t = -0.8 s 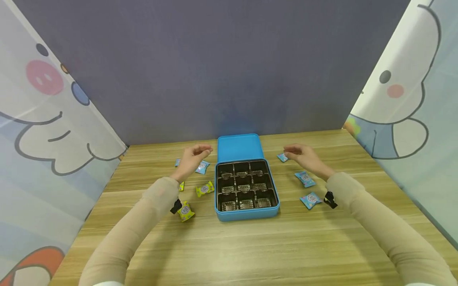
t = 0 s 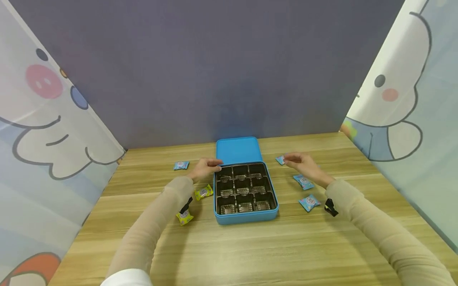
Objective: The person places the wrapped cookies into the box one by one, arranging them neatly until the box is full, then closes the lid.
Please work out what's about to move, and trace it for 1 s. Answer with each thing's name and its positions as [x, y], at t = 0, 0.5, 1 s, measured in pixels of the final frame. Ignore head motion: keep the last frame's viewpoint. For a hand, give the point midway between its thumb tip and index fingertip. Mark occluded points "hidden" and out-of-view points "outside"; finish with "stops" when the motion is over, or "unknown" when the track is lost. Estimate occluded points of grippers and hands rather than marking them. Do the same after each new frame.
right hand: [286, 160] [289, 159] [295, 151]

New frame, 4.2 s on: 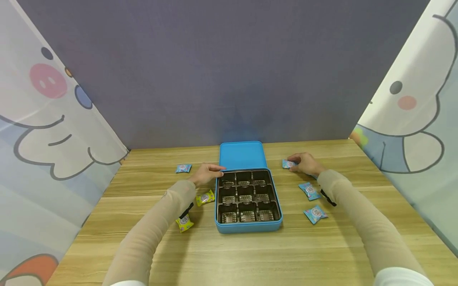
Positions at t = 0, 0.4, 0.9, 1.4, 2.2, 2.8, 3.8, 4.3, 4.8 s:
blue wrapped cookie: [289, 164] [289, 164] [290, 161] [289, 159] [286, 156] [278, 158] [264, 159] [257, 162] [249, 165]
right hand: [290, 165] [291, 166] [291, 162] [290, 160] [286, 157] [277, 159] [264, 162] [256, 164] [249, 167]

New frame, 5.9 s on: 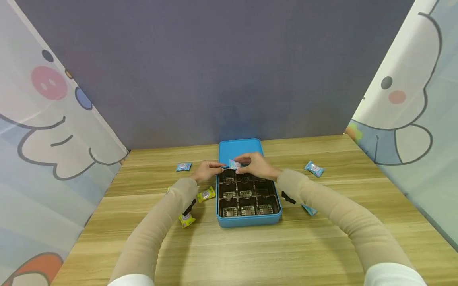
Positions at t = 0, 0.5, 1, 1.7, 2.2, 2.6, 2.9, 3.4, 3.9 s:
blue wrapped cookie: [235, 165] [228, 168] [226, 170] [226, 173] [226, 178] stops
right hand: [234, 167] [227, 171] [224, 174] [224, 176] [224, 177] [227, 175] [230, 174] [242, 167] [265, 155]

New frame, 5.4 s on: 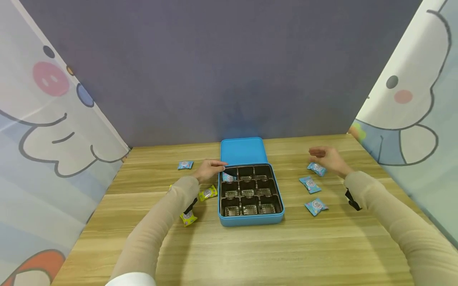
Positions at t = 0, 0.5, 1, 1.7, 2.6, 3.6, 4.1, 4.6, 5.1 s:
blue wrapped cookie: [317, 168] [317, 168] [317, 168] [316, 167] [315, 167] [307, 157] [300, 152] [293, 151] [285, 151]
right hand: [312, 155] [318, 161] [319, 166] [317, 168] [317, 167] [310, 157] [302, 153] [293, 152] [286, 151]

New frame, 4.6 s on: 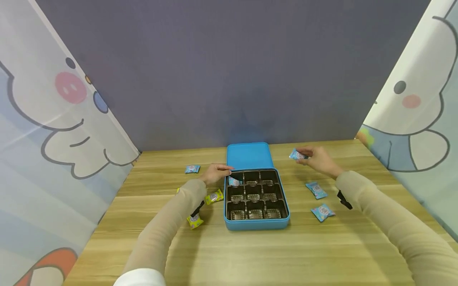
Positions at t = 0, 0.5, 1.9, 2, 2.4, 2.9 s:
blue wrapped cookie: [298, 156] [290, 156] [275, 161] [273, 161] [266, 164] [259, 169]
right hand: [299, 157] [292, 156] [275, 161] [273, 161] [265, 165] [258, 170]

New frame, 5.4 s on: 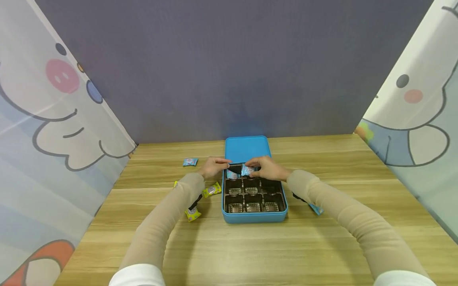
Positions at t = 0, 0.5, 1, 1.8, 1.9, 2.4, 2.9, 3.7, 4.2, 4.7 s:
right hand: [246, 172] [246, 172] [246, 171] [263, 161] [265, 160] [282, 157] [300, 161] [318, 177] [315, 184] [313, 183]

